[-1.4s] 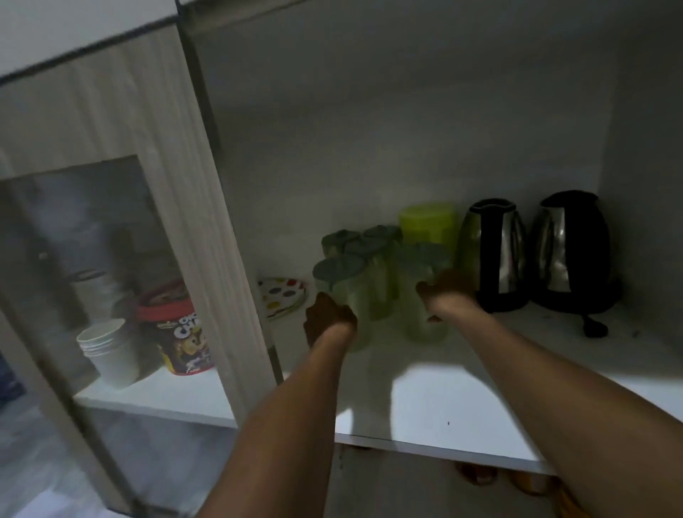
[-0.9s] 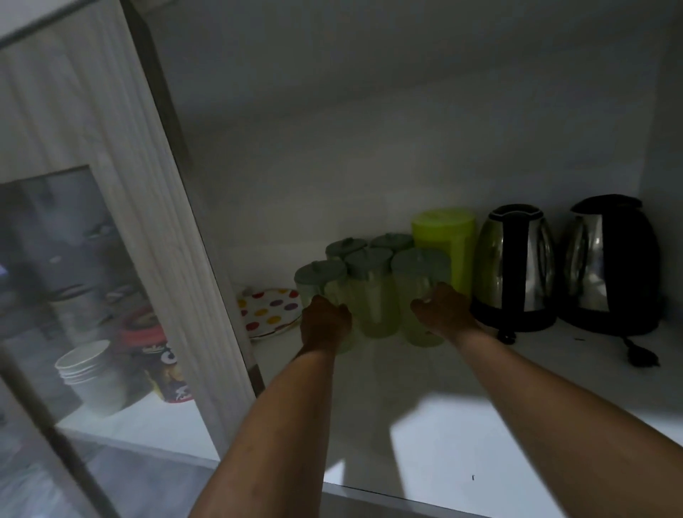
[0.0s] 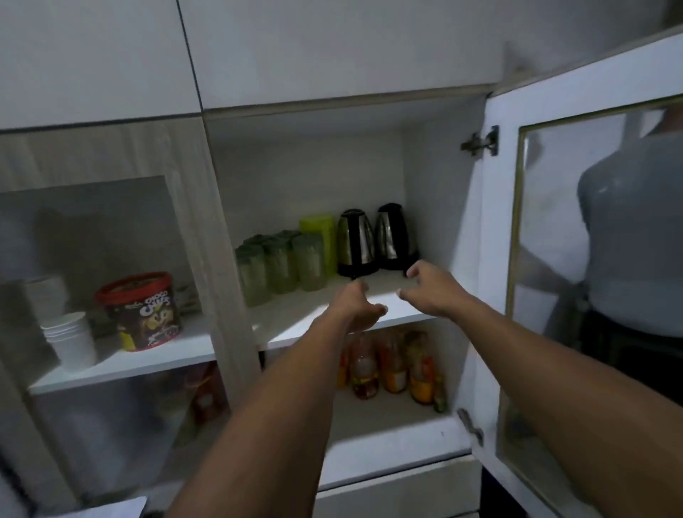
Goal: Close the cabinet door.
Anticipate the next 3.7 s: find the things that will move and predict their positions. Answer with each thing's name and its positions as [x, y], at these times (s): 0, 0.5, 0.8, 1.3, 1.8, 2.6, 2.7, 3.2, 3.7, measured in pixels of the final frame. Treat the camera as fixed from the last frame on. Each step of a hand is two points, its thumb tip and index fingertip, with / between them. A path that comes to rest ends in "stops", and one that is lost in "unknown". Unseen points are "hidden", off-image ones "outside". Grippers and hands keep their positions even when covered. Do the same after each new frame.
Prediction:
wood-framed glass cabinet door: [592, 310] [592, 310] outside outside outside [382, 281] [375, 277] [357, 261] [357, 258]
left hand: [389, 304]/[365, 286] outside outside outside outside/[631, 327] [260, 278]/[208, 242] [263, 274]/[228, 234] [262, 260]/[239, 226] [265, 262]/[242, 225]
right hand: [398, 290]/[407, 274] outside outside outside outside [256, 244]/[249, 196] [258, 246]/[249, 200] [268, 245]/[259, 209] [265, 245]/[257, 207]

